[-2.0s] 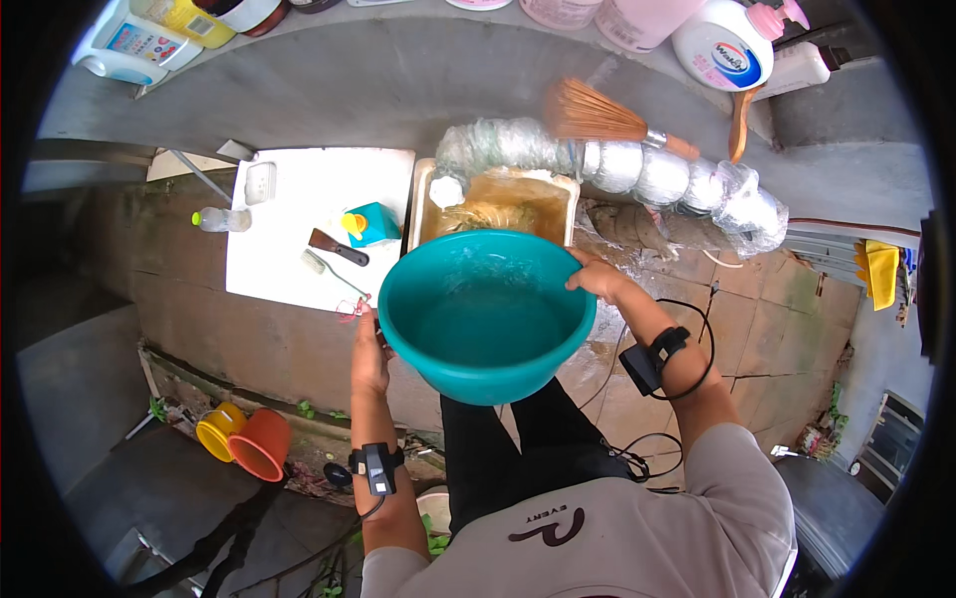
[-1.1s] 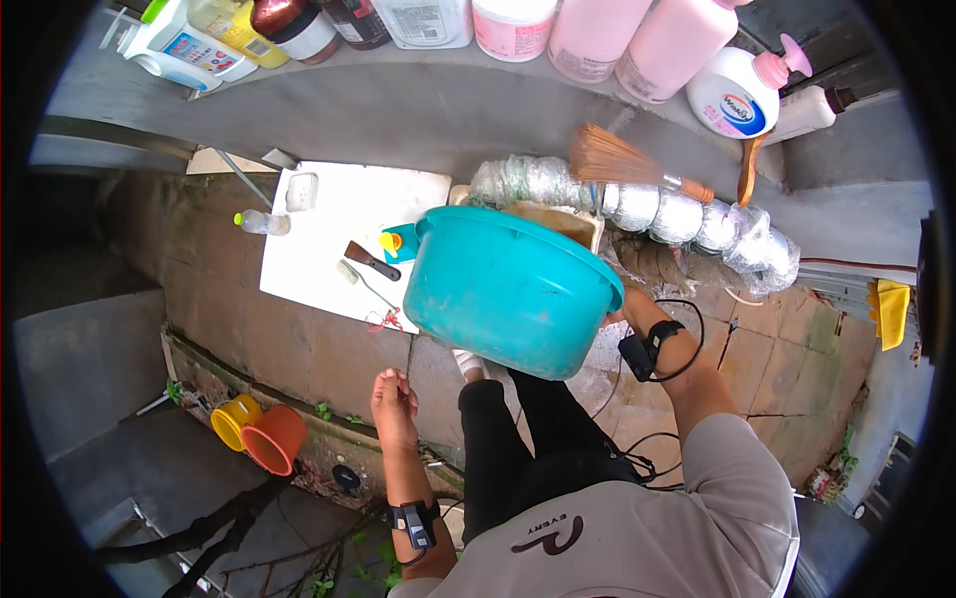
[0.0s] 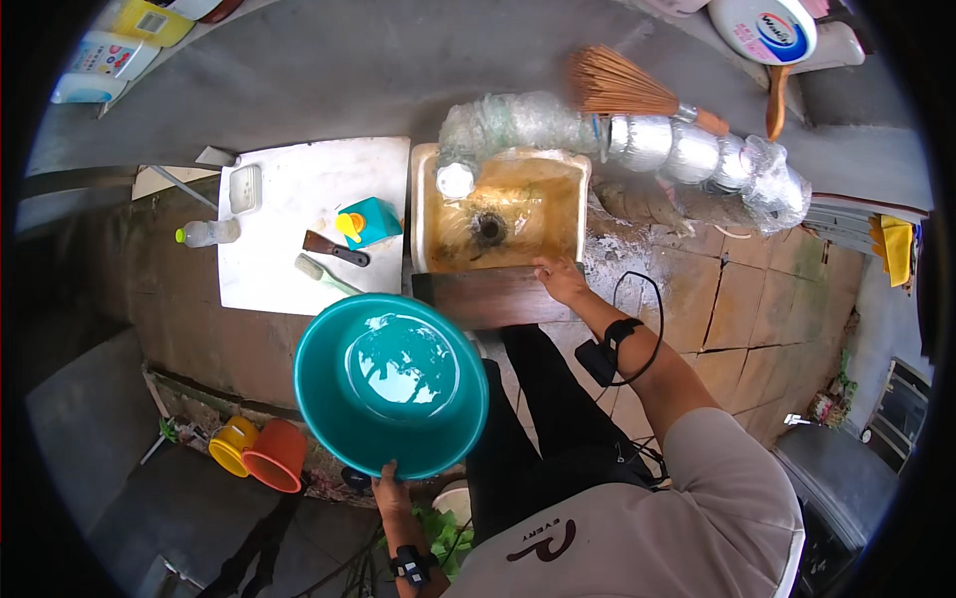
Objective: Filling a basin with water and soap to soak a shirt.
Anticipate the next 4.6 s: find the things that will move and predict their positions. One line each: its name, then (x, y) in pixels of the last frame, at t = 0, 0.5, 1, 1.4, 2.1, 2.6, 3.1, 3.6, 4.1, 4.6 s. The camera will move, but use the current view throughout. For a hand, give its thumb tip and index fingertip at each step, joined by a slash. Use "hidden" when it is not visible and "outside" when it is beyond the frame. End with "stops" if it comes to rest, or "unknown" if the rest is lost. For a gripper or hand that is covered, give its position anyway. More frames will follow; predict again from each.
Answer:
teal plastic basin: (391, 384) (403, 386) (426, 366) (452, 349) (491, 260) (496, 251) stops
brown wooden board: (493, 296) (499, 296) (495, 247) (498, 243) hidden hidden hidden hidden hidden (585, 261)
left hand: (395, 463)/(386, 452) (410, 466)/(401, 455) (421, 450)/(411, 441) (430, 434)/(420, 422) (443, 310)/(423, 295) (426, 358)/(417, 347) (388, 437)/(382, 428) (366, 411)/(360, 394) (370, 434)/(360, 413) (348, 399)/(334, 366)
right hand: (533, 273)/(533, 262) (510, 270)/(506, 263) (510, 222)/(508, 216) (524, 215)/(523, 202) (452, 217)/(472, 176) (483, 196)/(456, 186) (571, 254)/(557, 233) (678, 347)/(682, 331) (707, 444)/(708, 438) (658, 512)/(661, 510)

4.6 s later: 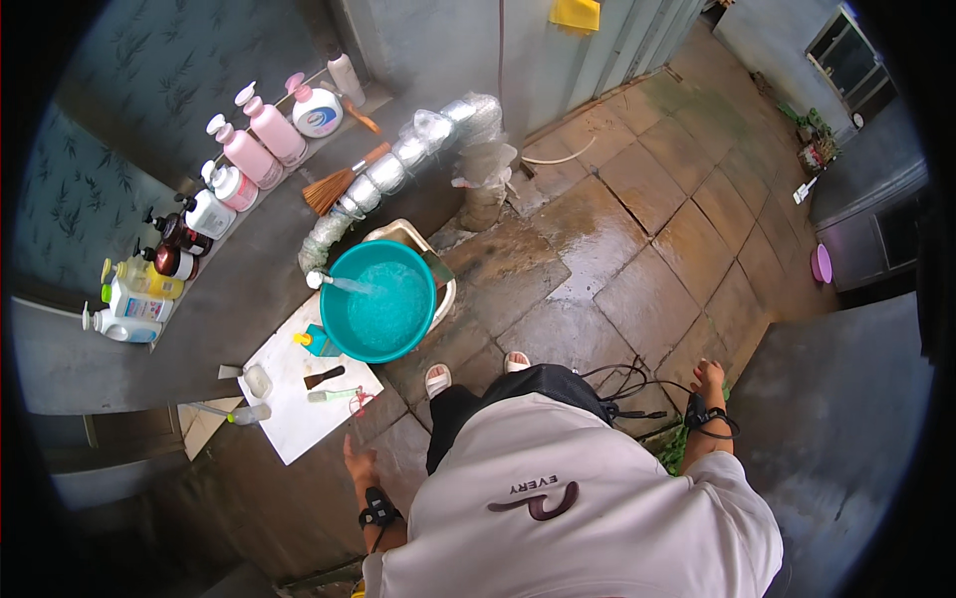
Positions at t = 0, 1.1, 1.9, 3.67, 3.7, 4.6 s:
left hand: (372, 449)/(354, 436) (307, 306)/(304, 293) (327, 281)/(314, 276) (318, 273)/(314, 286) stops
right hand: (701, 360)/(709, 358) (680, 486)/(689, 487) (631, 549)/(642, 547) (626, 514)/(633, 509) (625, 513)/(633, 509) (643, 506)/(652, 500)

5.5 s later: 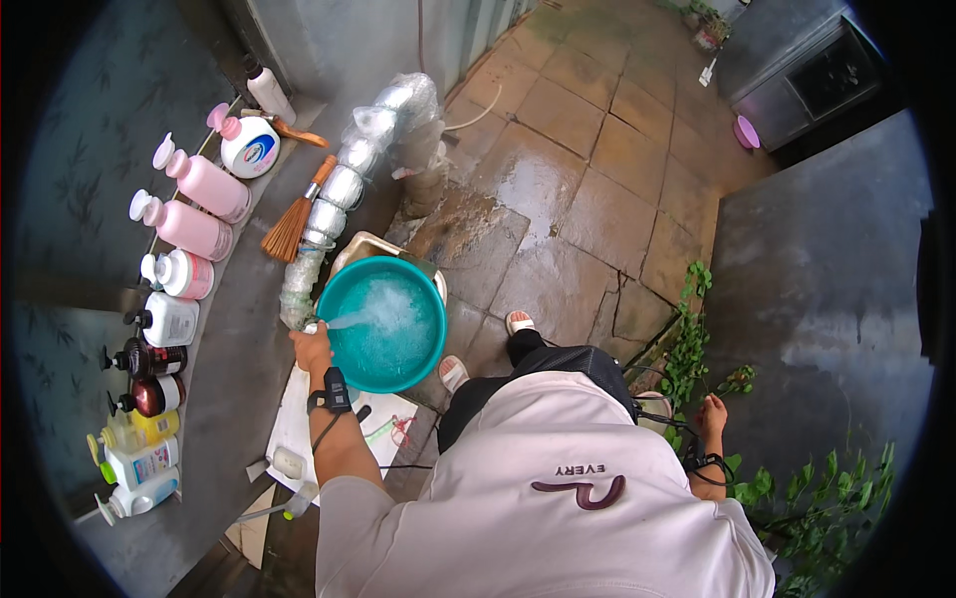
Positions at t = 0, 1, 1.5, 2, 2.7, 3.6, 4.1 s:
left hand: (315, 322)/(301, 337) (303, 318)/(326, 335) (303, 318)/(325, 339) (303, 314)/(326, 336) (301, 313)/(323, 334) (318, 316)/(304, 335) (320, 316)/(310, 336)

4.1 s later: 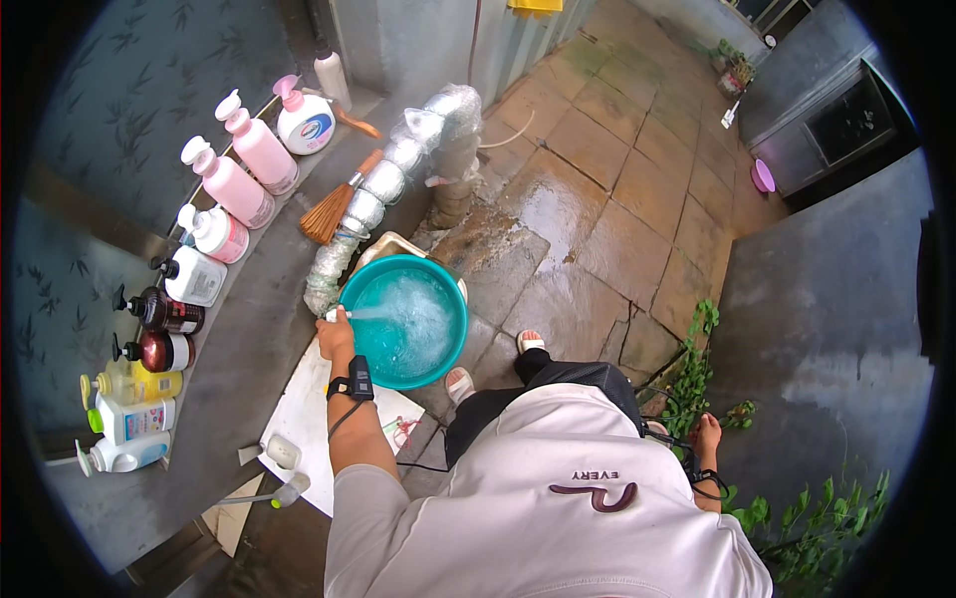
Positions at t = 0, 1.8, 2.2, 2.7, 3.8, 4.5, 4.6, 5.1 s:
left hand: (342, 307)/(327, 325) (332, 308)/(324, 332) (326, 317)/(318, 341) (324, 316)/(327, 340) (342, 325)/(328, 327) (346, 354)/(333, 345) (350, 358)/(338, 347) (353, 356)/(347, 348)
right hand: (704, 414)/(704, 411) (705, 318)/(701, 317) (658, 225)/(652, 223) (584, 218)/(577, 217) (461, 296)/(464, 284) (468, 316)/(475, 299) (466, 319)/(472, 303) (463, 318)/(469, 311)

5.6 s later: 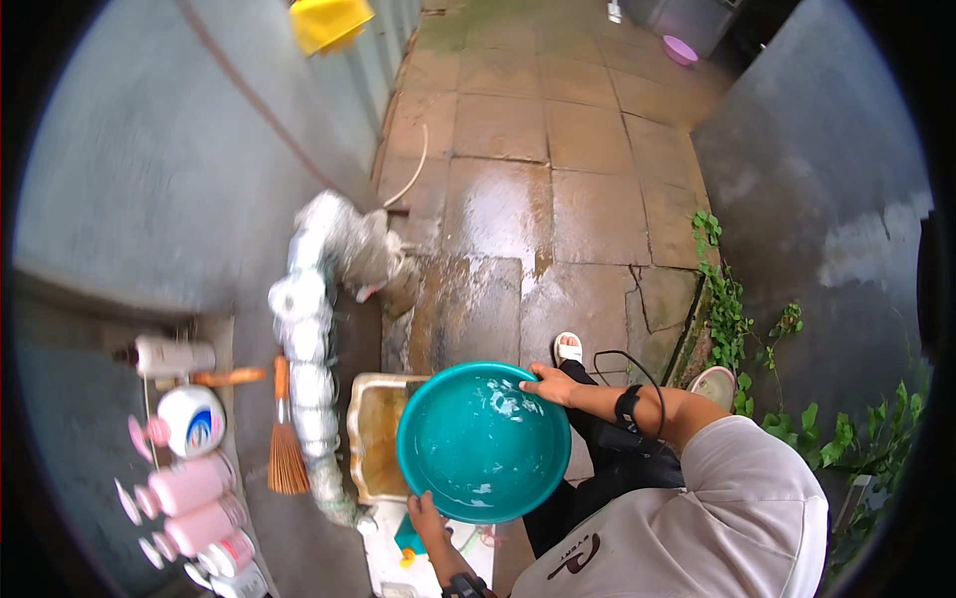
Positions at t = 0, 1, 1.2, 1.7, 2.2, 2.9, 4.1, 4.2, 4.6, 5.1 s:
teal plastic basin: (484, 443) (685, 83) (706, 66) (717, 34) (709, 12) outside outside outside (756, 11) (775, 29)
left hand: (425, 492)/(427, 492) (598, 58)/(599, 74) (636, 38)/(636, 51) (674, 12)/(672, 20) outside outside outside outside outside (756, 15)/(754, 17)
right hand: (522, 384)/(529, 379) (719, 102)/(715, 115) (739, 96)/(735, 107) (750, 69)/(747, 75) (743, 48)/(740, 50) (715, 10)/(712, 13) (746, 17)/(743, 20) (750, 20)/(747, 21) (765, 30)/(763, 32) (785, 49)/(783, 51)

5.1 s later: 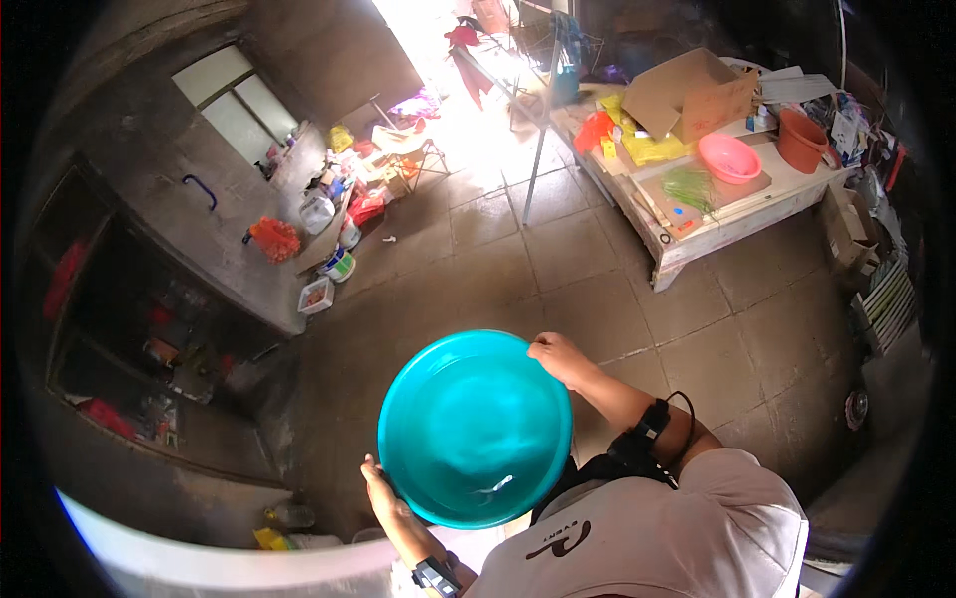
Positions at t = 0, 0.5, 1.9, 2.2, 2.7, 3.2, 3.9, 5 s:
teal plastic basin: (475, 429) (458, 278) (423, 145) (419, 139) (412, 128) (413, 127) (417, 125) (479, 163)
left hand: (365, 457)/(385, 469) (374, 281)/(388, 293) (379, 152)/(388, 155) (378, 144)/(386, 147) (375, 134)/(381, 137) (380, 132)/(385, 136) (400, 115)/(404, 114) (480, 135)/(482, 144)
right hand: (531, 349)/(530, 353) (518, 227)/(522, 234) (456, 123)/(460, 130) (452, 119)/(456, 125) (442, 110)/(445, 116) (440, 110)/(443, 116) (443, 125)/(448, 132) (500, 175)/(504, 186)

